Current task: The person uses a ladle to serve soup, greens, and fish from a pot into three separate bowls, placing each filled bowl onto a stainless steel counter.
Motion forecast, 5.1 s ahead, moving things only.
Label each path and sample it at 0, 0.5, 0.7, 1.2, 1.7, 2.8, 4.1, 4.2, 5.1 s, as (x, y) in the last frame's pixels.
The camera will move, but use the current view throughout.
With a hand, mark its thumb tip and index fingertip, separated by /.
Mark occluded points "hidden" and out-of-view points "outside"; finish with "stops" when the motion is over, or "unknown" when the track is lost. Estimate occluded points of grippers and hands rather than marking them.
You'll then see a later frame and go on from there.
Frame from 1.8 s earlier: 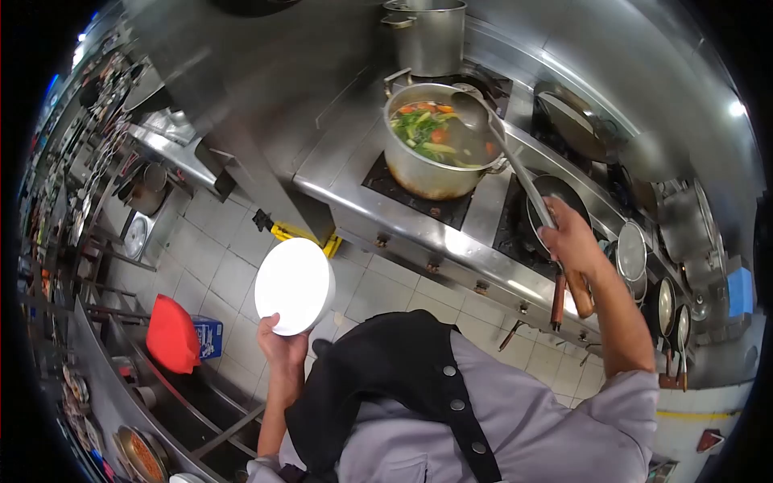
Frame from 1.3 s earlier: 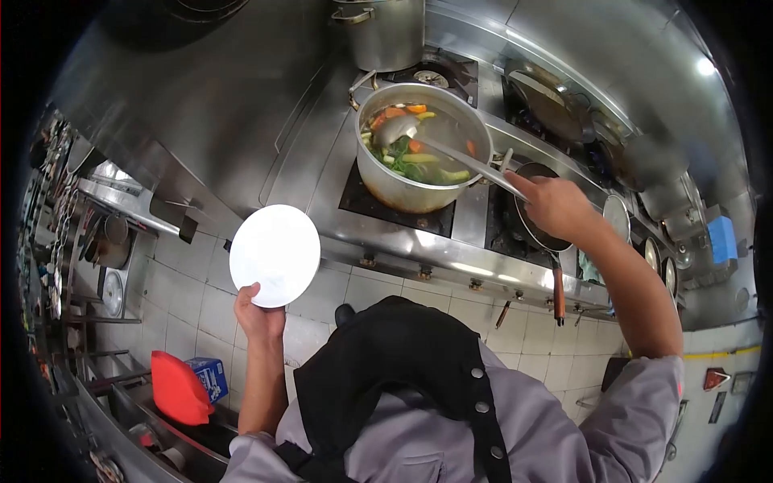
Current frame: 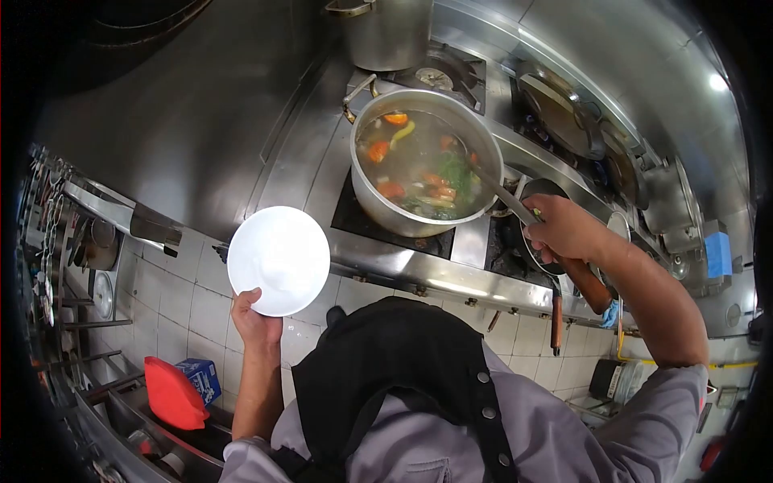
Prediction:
long steel ladle with wooden handle: (510, 200) (499, 208) (502, 210) (497, 212) (508, 214) (519, 223) (523, 205) (522, 204) (499, 225)
white bowl: (279, 261) (279, 262) (280, 261) (282, 262) (284, 263) (288, 245) (267, 210) (263, 222) (261, 238)
small whole silver fish: hidden hidden hidden hidden hidden (430, 143) hidden hidden (413, 183)
right hand: (533, 235)/(527, 216) (525, 222)/(514, 218) (530, 226)/(516, 219) (517, 226)/(504, 218) (538, 233)/(522, 222) (564, 252)/(545, 243) (545, 275)/(544, 242) (561, 279)/(555, 241) (565, 259)/(539, 248)

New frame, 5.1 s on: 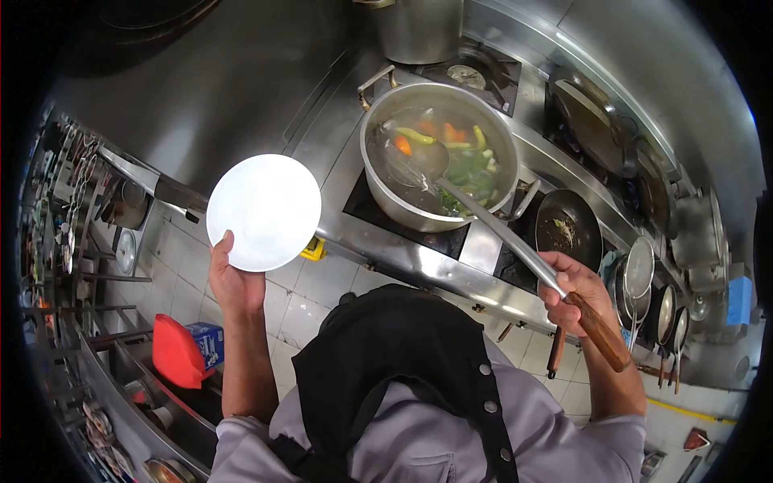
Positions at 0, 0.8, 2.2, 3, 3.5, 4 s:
long steel ladle with wooden handle: (498, 227) (599, 215) (534, 260) (571, 231) (662, 191) (562, 227)
white bowl: (263, 211) (409, 121) (388, 71) (350, 99) (372, 115) (412, 119)
small whole silver fish: (407, 173) (492, 90) (367, 86) (337, 118) (362, 132) (404, 135)
left hand: (227, 234)/(230, 214) (375, 105)/(358, 98) (333, 59)/(344, 57) (292, 99)/(310, 93) (326, 108)/(329, 106) (368, 100)/(370, 100)
right hand: (564, 274)/(539, 258) (672, 311)/(641, 273) (562, 299)/(547, 279) (618, 310)/(600, 278) (718, 326)/(692, 269) (616, 344)/(598, 280)

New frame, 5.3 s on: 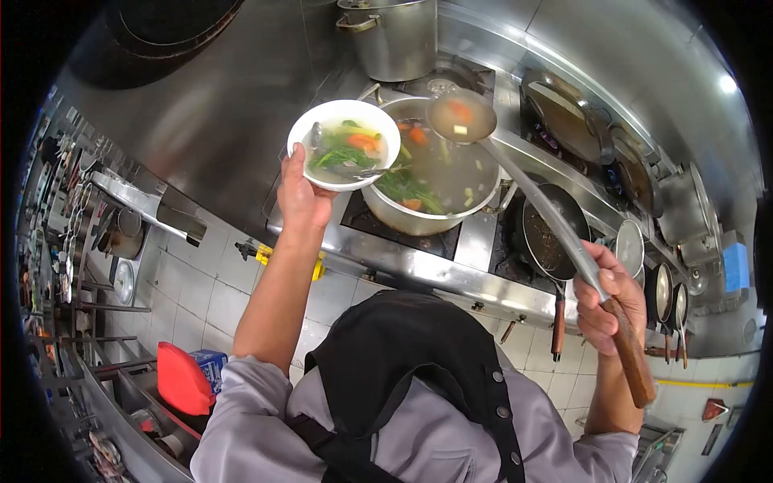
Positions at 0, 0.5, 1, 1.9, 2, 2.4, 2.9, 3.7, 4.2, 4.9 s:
long steel ladle with wooden handle: (540, 202) (516, 215) (502, 205) (288, 357) (273, 398) outside outside (179, 455) (179, 437) (448, 306)
white bowl: (344, 145) (388, 142) (389, 137) outside outside outside outside outside outside hidden
white bowl: hidden hidden hidden outside outside outside outside outside outside (228, 447)
small whole silver fish: (344, 170) (390, 165) (389, 163) (304, 465) outside outside outside hidden hidden hidden
left hand: (293, 147)/(306, 139) (346, 129)/(352, 129) (339, 128)/(352, 128) outside/(261, 469) outside outside outside outside outside (230, 472)/(224, 448)
right hand: (612, 268)/(584, 243) (579, 302)/(556, 259) (504, 327)/(521, 281) (410, 386)/(376, 356) (387, 408)/(353, 385) (332, 475)/(304, 465) outside (205, 448)/(192, 439) (219, 443)/(203, 427) (459, 411)/(469, 379)

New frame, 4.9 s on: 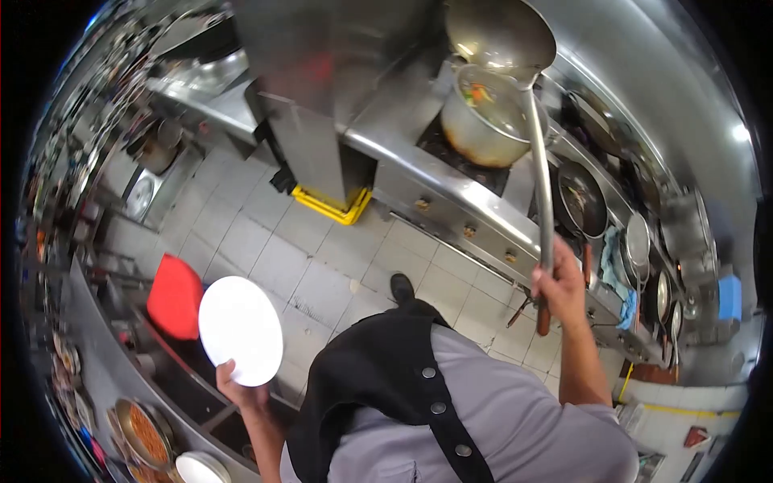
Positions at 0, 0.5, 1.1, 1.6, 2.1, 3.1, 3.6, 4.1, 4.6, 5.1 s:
long steel ladle with wooden handle: (539, 157) (558, 117) (548, 117) (549, 116) (545, 121) (547, 121) (552, 123) (553, 123) (551, 123) (543, 117)
white bowl: (240, 330) (379, 188) (386, 156) (380, 146) (383, 142) (388, 150) stops
left hand: (230, 364)/(231, 335) (363, 201)/(358, 186) (366, 154)/(363, 153) (361, 140)/(359, 140) (366, 136)/(363, 136) (370, 143)/(364, 142) unknown
right hand: (536, 271)/(546, 234) (600, 154)/(592, 133) (585, 138)/(573, 123) (593, 124)/(575, 117) (592, 130)/(577, 125) (583, 131)/(571, 128) (594, 143)/(582, 136) (592, 145)/(580, 135) (593, 143)/(581, 136) (583, 136)/(572, 132)

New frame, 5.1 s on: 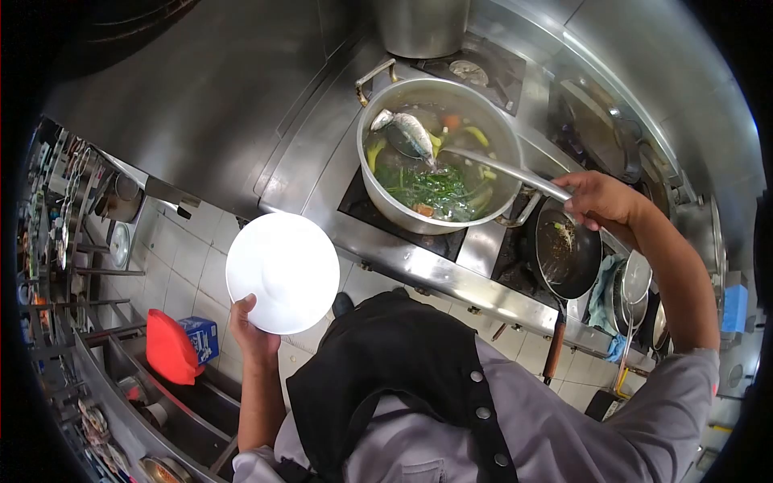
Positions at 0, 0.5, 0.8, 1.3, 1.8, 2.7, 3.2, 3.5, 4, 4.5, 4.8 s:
long steel ladle with wooden handle: (507, 169) (523, 209) (572, 206) (582, 211) (572, 171) (554, 197) (550, 192) (572, 180) (648, 119) (571, 162) (594, 133)
white bowl: (283, 273) (287, 233) (317, 144) (432, 117) (420, 114) (261, 200) (266, 208) (283, 190) (359, 151) (398, 145) (384, 137)
small whole silver fish: (411, 134) (437, 138) (484, 111) (475, 100) (421, 117) (267, 198) (274, 203) (291, 185) (368, 145) (417, 156) (392, 131)
left hand: (250, 297)/(255, 270) (246, 255)/(259, 227) (268, 150)/(273, 137) (400, 86)/(400, 97) (368, 92)/(377, 97) (201, 218)/(230, 192) (208, 227)/(235, 200) (219, 207)/(245, 179) (292, 148)/(323, 133) (336, 125)/(364, 123) (319, 128)/(350, 124)
right hand: (570, 210)/(554, 190) (578, 279)/(562, 248) (618, 297)/(608, 257) (630, 306)/(620, 263) (624, 282)/(627, 227) (638, 223)/(615, 190) (627, 231)/(610, 211) (648, 237)/(631, 211) (734, 229)/(715, 191) (662, 250)/(646, 205) (670, 249)/(665, 197)

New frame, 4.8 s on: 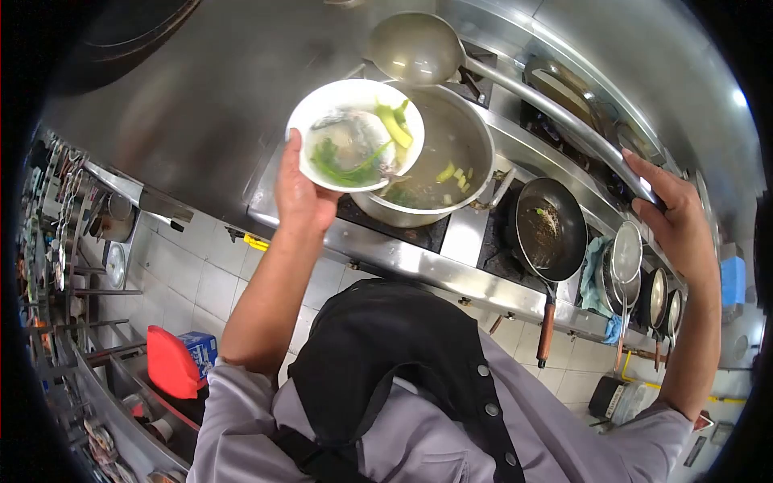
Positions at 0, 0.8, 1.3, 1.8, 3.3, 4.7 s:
long steel ladle with wooden handle: (550, 107) (501, 150) (487, 157) (490, 160) (500, 160) (509, 159)
white bowl: (355, 135) (290, 183) (258, 210) (261, 212) (268, 212) (270, 211)
small whole silver fish: (368, 133) (305, 174) (274, 197) (275, 199) (284, 201) (284, 204)
right hand: (643, 210)/(629, 158) (568, 160)/(542, 142) (556, 163)/(534, 156) (557, 169)/(536, 160) (561, 191)/(546, 173) (581, 188)/(563, 168)

